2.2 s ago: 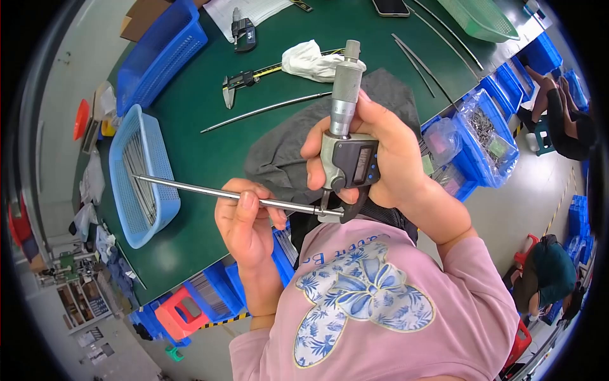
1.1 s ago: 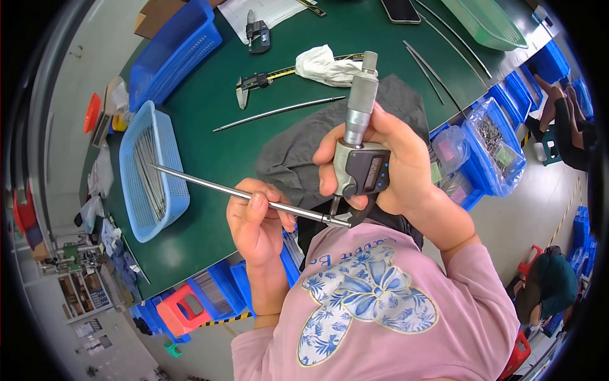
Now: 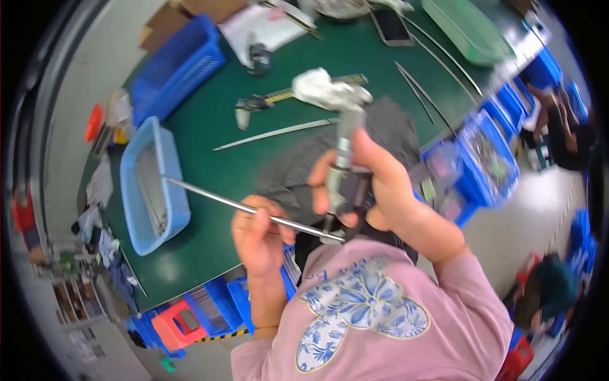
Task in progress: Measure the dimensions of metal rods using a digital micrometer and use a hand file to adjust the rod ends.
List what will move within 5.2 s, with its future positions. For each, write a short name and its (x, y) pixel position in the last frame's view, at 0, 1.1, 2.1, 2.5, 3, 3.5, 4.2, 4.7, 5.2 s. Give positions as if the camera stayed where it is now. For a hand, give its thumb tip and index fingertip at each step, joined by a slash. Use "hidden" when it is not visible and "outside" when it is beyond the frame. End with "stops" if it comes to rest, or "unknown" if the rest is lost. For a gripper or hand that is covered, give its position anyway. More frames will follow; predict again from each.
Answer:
grey digital micrometer: (345, 174) (383, 131) (388, 177) (382, 177) stops
long steel rod: (254, 211) (280, 223) (281, 217) stops
left hand: (261, 210)/(275, 213) (238, 218)/(278, 199) (289, 218)/(297, 216) (289, 219)/(295, 216) (290, 218)/(295, 216) stops
right hand: (366, 128)/(319, 179) (382, 127)/(376, 119) (412, 128)/(360, 183) (405, 130)/(352, 183) (403, 130)/(351, 182) (406, 129)/(350, 180) (395, 133)/(344, 182) (397, 130)/(341, 182) (398, 134)/(346, 184)

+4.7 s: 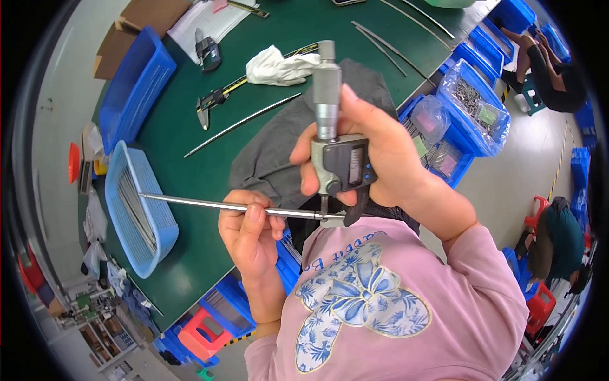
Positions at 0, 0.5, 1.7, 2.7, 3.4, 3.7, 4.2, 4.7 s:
grey digital micrometer: (332, 145) (335, 145) (336, 146) (341, 149) (338, 153) (338, 152) (374, 159) (378, 153)
left hand: (251, 207)/(258, 203) (255, 206)/(262, 202) (249, 206)/(258, 205) (249, 211)/(258, 208) (249, 214)/(258, 209) (249, 213)/(258, 208) (266, 201)/(273, 194) (268, 213)/(274, 201)
right hand: (347, 79)/(296, 158) (347, 83)/(301, 158) (342, 87)/(297, 162) (341, 94)/(302, 166) (339, 97)/(304, 168) (340, 95)/(299, 169) (358, 203)/(350, 173) (361, 197)/(356, 167)

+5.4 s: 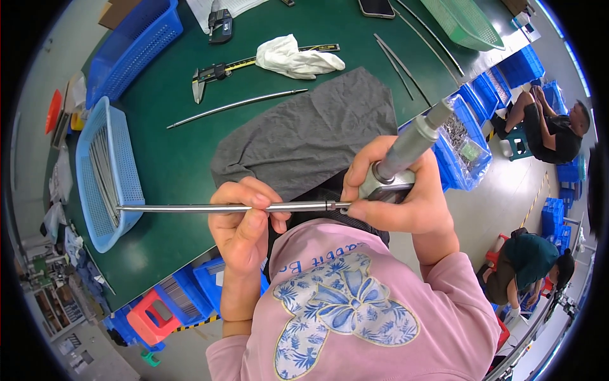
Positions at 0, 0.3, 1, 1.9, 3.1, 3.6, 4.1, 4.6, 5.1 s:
grey digital micrometer: (391, 171) (399, 145) (357, 122) (361, 50) stops
long steel rod: (237, 209) (277, 180) (273, 168) (280, 184) (287, 182) (290, 179) (291, 178) (292, 178) (308, 176)
small flat hand file: (397, 69) (397, 69) (397, 69) (397, 69) (363, 147) (347, 146) (343, 149) (348, 158) (386, 153)
left hand: (259, 213)/(264, 199) (297, 182)/(307, 165) (318, 158)/(320, 146) (323, 171)/(324, 164) (328, 167)/(330, 160) (332, 166)/(332, 160) (332, 167)/(331, 160) (331, 168)/(332, 159) (342, 165)/(342, 159)
right hand: (357, 209)/(359, 181) (372, 167)/(375, 149) (355, 141)/(354, 127) (361, 36)/(367, 35) (371, 186)/(366, 182) (354, 180)/(350, 180) (346, 183)/(347, 181) (355, 198)/(357, 195) (385, 189)/(387, 176)

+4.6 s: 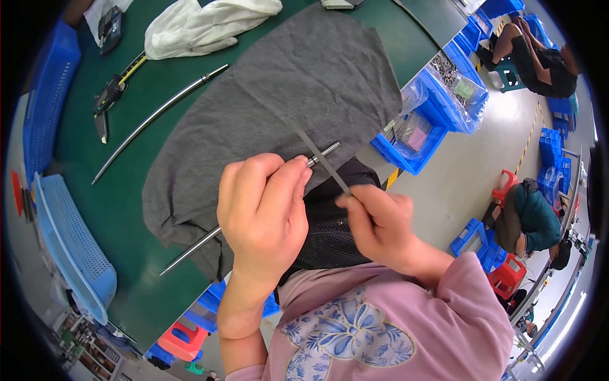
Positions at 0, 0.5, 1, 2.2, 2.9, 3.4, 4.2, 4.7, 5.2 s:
long steel rod: (248, 209) (270, 205) (278, 190) hidden (284, 189) (284, 189) (284, 187) stops
small flat hand file: (325, 164) (391, 144) (355, 128) (349, 133) (354, 143) (351, 144) (377, 140) (365, 142) (356, 137)
left hand: (303, 172)/(301, 163) (320, 167)/(317, 163) (329, 153)/(331, 144) unknown
right hand: (349, 200)/(350, 197) (388, 179)/(389, 161) (356, 162)/(359, 153) (349, 170)/(354, 169) (349, 174)/(353, 174) (350, 180)/(355, 178) (368, 174)/(369, 170) (362, 175)/(363, 172) (361, 169)/(359, 167)

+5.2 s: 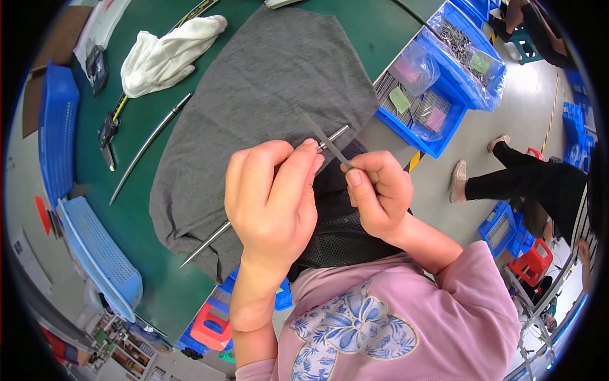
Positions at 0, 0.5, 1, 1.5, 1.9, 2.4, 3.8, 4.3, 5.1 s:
long steel rod: (263, 196) (265, 197) (265, 197) (265, 197) (266, 197) (266, 199) (262, 205) (231, 214) (203, 177)
small flat hand file: (329, 144) (327, 141) (324, 138) (318, 133) (322, 135) (324, 142) outside outside outside
dark grey cloth: (262, 127) (262, 127) (262, 127) (262, 127) (262, 127) (262, 127) (262, 127) (262, 127) (259, 164)
left hand: (314, 158)/(310, 145) (312, 159)/(311, 148) (315, 157)/(312, 150) (315, 157)/(312, 153) (314, 155)/(313, 154) (311, 156)/(309, 158) (307, 161)/(305, 157) (274, 154)/(260, 152) (262, 103)/(249, 106)
right hand: (354, 169)/(352, 167) (344, 169)/(349, 168) (346, 167)/(351, 170) (344, 165)/(349, 168) (344, 165)/(349, 167) (342, 165)/(348, 170) (386, 22)/(384, 14) outside (292, 85)/(285, 71)

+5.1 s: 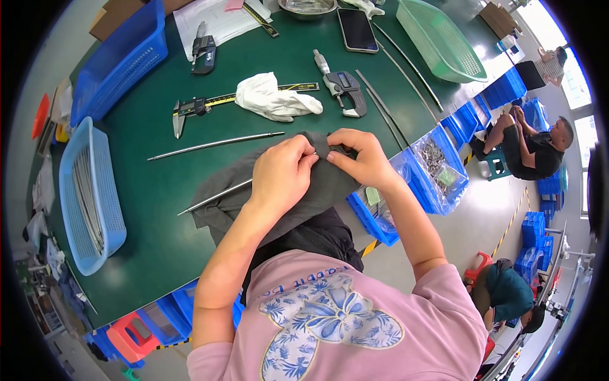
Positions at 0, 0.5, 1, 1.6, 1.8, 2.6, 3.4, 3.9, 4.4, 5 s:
grey digital micrometer: (339, 83) (339, 83) (339, 83) (339, 83) (339, 83) (342, 82) (349, 183) (322, 198) (316, 199) (306, 199)
long steel rod: (253, 181) (252, 181) (252, 183) (249, 167) (252, 165) (209, 221) (202, 249) (218, 256) stops
dark grey cloth: (290, 190) (293, 189) (293, 189) (296, 189) (300, 188) (269, 195) stops
left hand: (313, 157)/(306, 154) (313, 156)/(306, 154) (312, 155)/(306, 157) (311, 152)/(310, 155) (313, 148)/(311, 153) (252, 194)/(243, 197) (259, 239)/(253, 250) (279, 254)/(265, 267) (279, 257)/(270, 267) (275, 259)/(270, 264)
right hand: (330, 155)/(329, 146) (330, 148)/(327, 142) (333, 153)/(329, 145) (332, 142)/(329, 140) (331, 138)/(329, 137) (351, 93)/(363, 76) (386, 147)/(322, 159) (345, 137)/(302, 187) (338, 139)/(292, 200) (326, 137)/(279, 208)

